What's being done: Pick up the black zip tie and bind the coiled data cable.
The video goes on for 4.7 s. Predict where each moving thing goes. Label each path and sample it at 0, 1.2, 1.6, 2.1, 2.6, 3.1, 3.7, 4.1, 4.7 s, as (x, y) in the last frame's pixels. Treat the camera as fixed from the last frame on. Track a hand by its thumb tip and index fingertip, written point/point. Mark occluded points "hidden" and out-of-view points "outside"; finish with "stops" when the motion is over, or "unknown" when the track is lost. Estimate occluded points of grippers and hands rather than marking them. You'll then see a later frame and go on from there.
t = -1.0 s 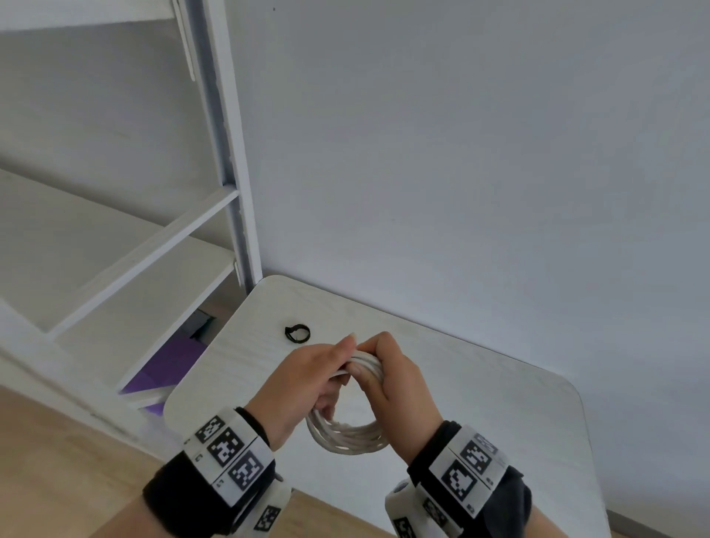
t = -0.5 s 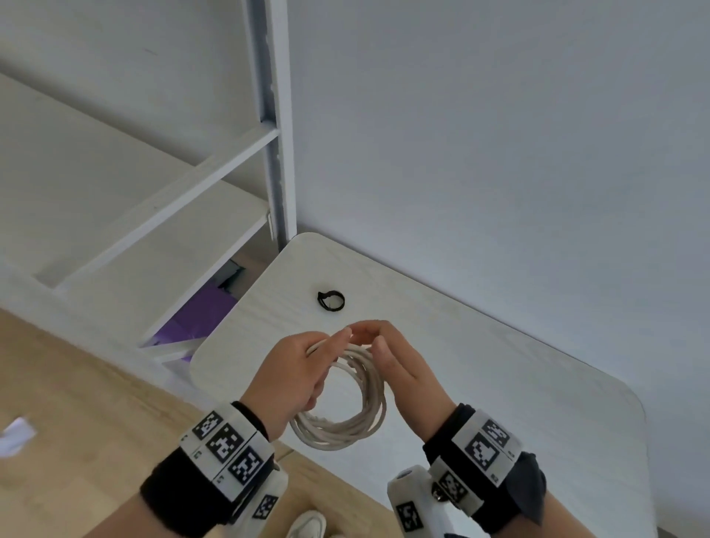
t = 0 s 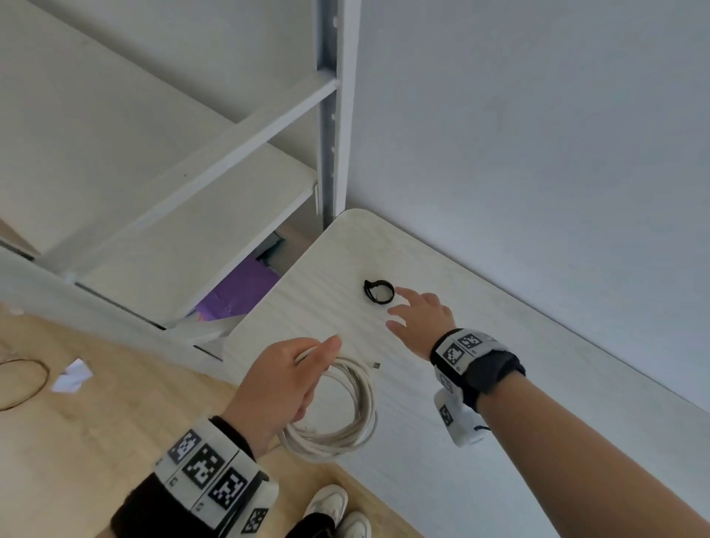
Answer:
coiled white data cable: (331, 408) (533, 479) outside hidden outside outside outside outside outside
black cable tie strap: (379, 292) (561, 337) outside outside outside outside outside outside outside
left hand: (340, 337)/(308, 373) (568, 362)/(485, 392) outside unknown
right hand: (388, 318)/(387, 309) (563, 352)/(582, 342) outside outside outside outside unknown

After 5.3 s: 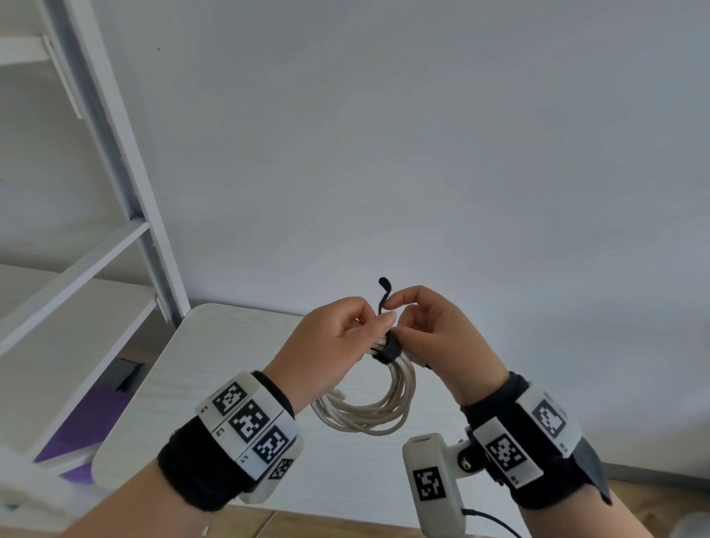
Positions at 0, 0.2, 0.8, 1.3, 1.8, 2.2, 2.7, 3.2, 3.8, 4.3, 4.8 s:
coiled white data cable: (365, 386) (367, 386) (366, 381) (371, 377) (375, 358) (377, 366) (382, 370) (387, 375) (390, 373) (392, 373) (369, 375)
black cable tie strap: (386, 342) (385, 339) (390, 322) (396, 307) (386, 301) (389, 307) (391, 320) (412, 328) (411, 325) (413, 329) (381, 339)
left hand: (392, 312)/(368, 341) (403, 328)/(373, 343) (391, 331)/(392, 336) (388, 319)/(393, 322) (375, 296)/(365, 304) (376, 299)/(363, 303) (382, 308)/(365, 313) (406, 319)/(389, 320) (422, 316)/(411, 320) (415, 322)/(421, 329) (379, 332)/(388, 330)
right hand: (392, 332)/(383, 309) (389, 331)/(390, 291) (403, 318)/(401, 314) (413, 281)/(411, 284) (391, 317)/(391, 321) (388, 320)/(385, 322) (392, 325)/(393, 311) (404, 330)/(399, 310) (403, 322)/(411, 261) (403, 328)/(422, 265) (384, 357)/(385, 327)

